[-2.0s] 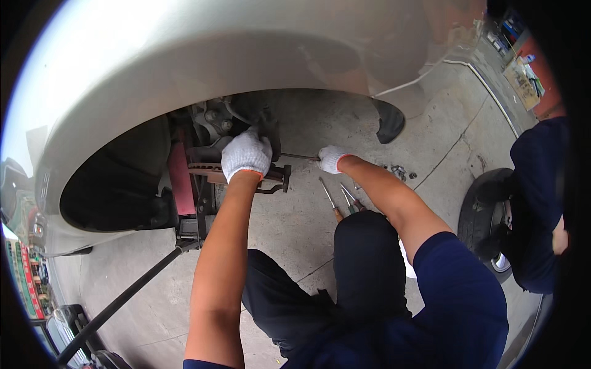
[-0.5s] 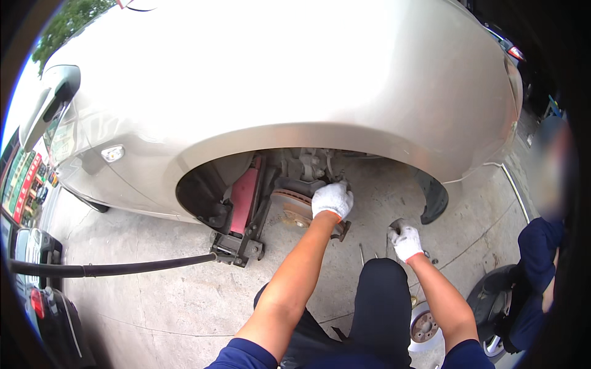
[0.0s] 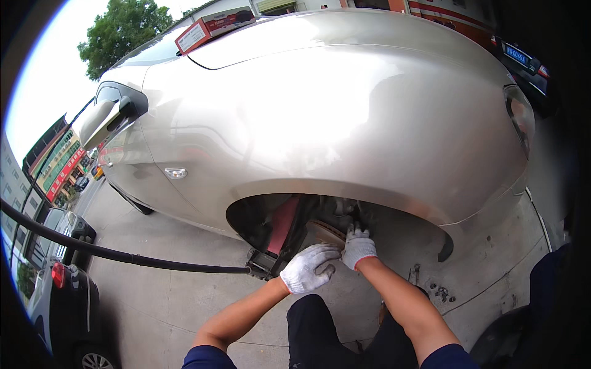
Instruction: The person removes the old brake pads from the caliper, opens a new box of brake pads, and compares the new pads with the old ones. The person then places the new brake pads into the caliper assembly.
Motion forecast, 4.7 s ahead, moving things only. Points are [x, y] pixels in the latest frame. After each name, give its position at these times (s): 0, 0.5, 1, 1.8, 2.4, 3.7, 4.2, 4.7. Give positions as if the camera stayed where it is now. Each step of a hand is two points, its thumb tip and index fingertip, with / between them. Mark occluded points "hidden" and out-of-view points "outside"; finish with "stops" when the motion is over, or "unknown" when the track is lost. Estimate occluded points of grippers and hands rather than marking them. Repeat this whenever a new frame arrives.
red cardboard brake pad box: [212, 30] [218, 24] [229, 21] [135, 27] [238, 302] [342, 291] [346, 293] [347, 292]
yellow-handled screwdriver: hidden hidden hidden hidden hidden [379, 299] [363, 314] [359, 311]
left hand: [330, 263]/[337, 252] [194, 44]/[187, 20] [208, 36]/[215, 15] [144, 28]/[116, 28] [233, 323]/[238, 315] [336, 301]/[331, 288] [339, 305]/[336, 286] [343, 301]/[336, 288]
right hand: [335, 252]/[352, 225] [330, 250]/[343, 232] [333, 249]/[345, 233] [337, 244]/[346, 235] [345, 244]/[355, 229] [382, 307]/[385, 302] [362, 327]/[366, 317] [358, 327]/[361, 312]

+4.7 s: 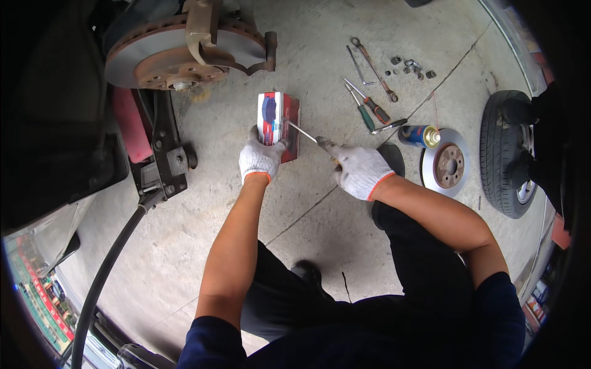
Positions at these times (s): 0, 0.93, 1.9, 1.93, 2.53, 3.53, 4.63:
red cardboard brake pad box: [278, 125] [279, 124] [278, 124] [281, 124] [283, 127] [299, 141] [307, 143]
yellow-handled screwdriver: [319, 142] [318, 151] [312, 154] [315, 151] [321, 114] hidden [334, 109]
left hand: [284, 143]/[259, 131] [285, 142]/[260, 132] [285, 141]/[264, 136] [287, 142]/[266, 136] [271, 134]/[269, 134] [292, 152]/[287, 150] [305, 151]/[302, 148]
right hand: [339, 171]/[324, 144] [337, 185]/[322, 154] [329, 182]/[317, 155] [327, 180]/[316, 153] [339, 131]/[337, 124] [311, 119]/[323, 115] [316, 140]/[325, 130]

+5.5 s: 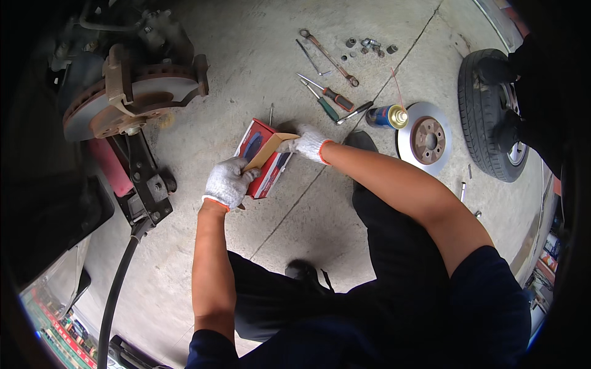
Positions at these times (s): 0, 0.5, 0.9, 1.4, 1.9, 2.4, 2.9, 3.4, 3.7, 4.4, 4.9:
red cardboard brake pad box: [264, 158] [257, 163] [256, 160] [245, 156] [231, 157] [231, 170] [235, 168] [225, 175] [235, 185] [234, 180] [240, 177]
stack of new gray brake pads: hidden hidden hidden hidden hidden [245, 170] [245, 170] [244, 181] [255, 178] [253, 171] [233, 173]
clear plastic wrap: hidden hidden hidden hidden hidden [245, 170] [245, 170] [244, 181] [255, 178] [253, 171] [233, 173]
left hand: [257, 172]/[250, 172] [248, 179]/[246, 174] [243, 166]/[238, 161] [211, 161]/[207, 162] [186, 183]/[171, 180] [175, 169]/[170, 173] [213, 175]/[197, 163] [244, 194]/[236, 182] [260, 203]/[234, 169] [269, 192]/[237, 169] [229, 180]/[226, 165]
right hand: [273, 148]/[280, 138] [289, 159]/[269, 142] [253, 152]/[271, 138] [270, 131]/[277, 113] [248, 139]/[253, 127] [263, 152]/[288, 159] [286, 191]/[288, 163] [272, 204]/[259, 173] [290, 219]/[273, 199] [289, 194]/[274, 166] [278, 153]/[274, 128]

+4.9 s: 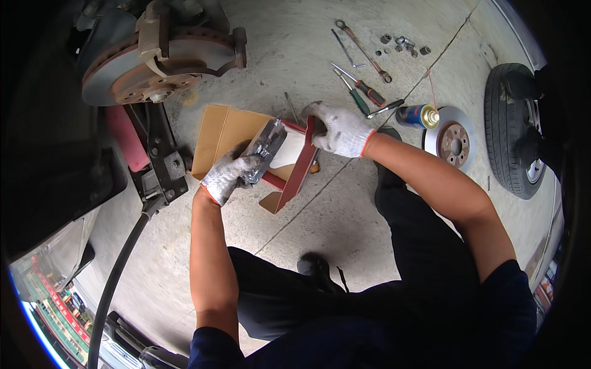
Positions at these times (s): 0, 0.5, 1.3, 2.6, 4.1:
red cardboard brake pad box: [268, 159] [276, 148] [305, 151] hidden hidden
stack of new gray brake pads: [263, 152] [224, 146] [197, 133] [260, 117] [289, 140]
clear plastic wrap: [263, 152] [219, 146] [195, 135] [260, 117] [288, 136]
left hand: [257, 159]/[254, 145] [199, 168]/[237, 138] [179, 132]/[207, 112] [263, 110]/[272, 119] [265, 109]/[275, 114]
right hand: [311, 138]/[309, 113] [276, 130]/[290, 128] [338, 129]/[338, 127] [434, 180]/[434, 178] [277, 151]/[293, 126]

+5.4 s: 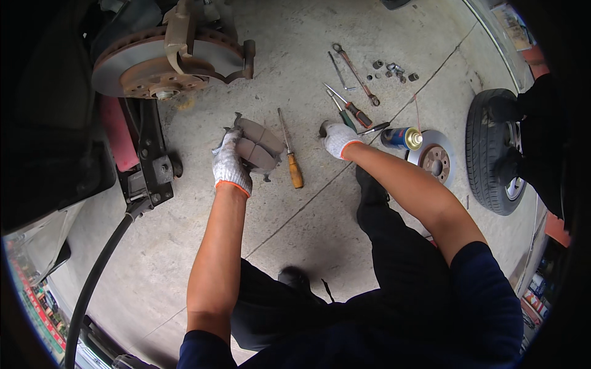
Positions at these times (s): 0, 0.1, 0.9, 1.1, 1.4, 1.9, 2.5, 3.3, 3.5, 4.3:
yellow-handled screwdriver: [291, 155] [291, 155] [280, 152] [275, 151] [274, 148] [277, 161] [293, 166] [274, 228] stops
stack of new gray brake pads: [256, 146] [254, 147] [234, 147] [238, 143] [241, 146] [232, 146] [212, 148] [248, 161] [250, 141] [235, 173]
clear plastic wrap: [256, 146] [254, 147] [233, 145] [236, 141] [238, 144] [232, 146] [212, 148] [247, 160] [250, 141] [235, 173]
left hand: [233, 129]/[239, 130] [233, 129]/[238, 131] [229, 144]/[226, 134] [236, 142]/[230, 132] [242, 147]/[233, 138] [237, 156]/[225, 143] [196, 156]/[194, 150] [220, 142]/[228, 143] [216, 129]/[227, 131] [203, 150]/[222, 158]
right hand: [318, 140]/[324, 134] [302, 157]/[304, 149] [304, 165]/[289, 150] [302, 165]/[284, 153] [295, 158]/[280, 151] [301, 172]/[284, 166] [316, 176]/[310, 166] [229, 138]/[240, 138] [229, 125]/[244, 115] [214, 156]/[220, 160]

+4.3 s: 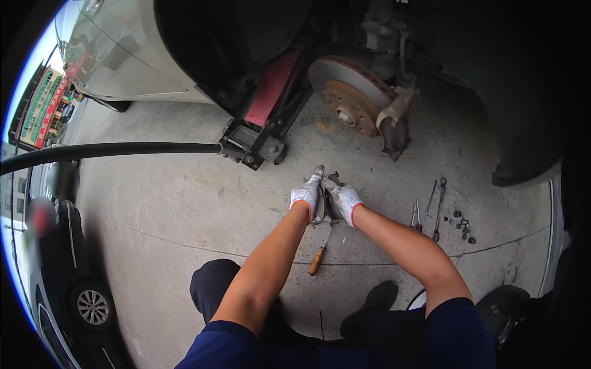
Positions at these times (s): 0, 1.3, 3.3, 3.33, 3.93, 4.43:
stack of new gray brake pads: [324, 200] [369, 205] [363, 214] [361, 215] [360, 228] [362, 226]
clear plastic wrap: [324, 200] [374, 206] [368, 204] [369, 207] [371, 214] [372, 220]
left hand: [323, 166]/[323, 183] [350, 169]/[368, 185] [356, 198]/[355, 191] [357, 201]/[355, 192] [363, 222]/[359, 214] [360, 215]/[360, 207]
right hand: [326, 177]/[323, 183] [385, 196]/[381, 193] [375, 208]/[375, 200] [374, 210]/[376, 201] [373, 214]/[372, 207] [384, 220]/[385, 218]

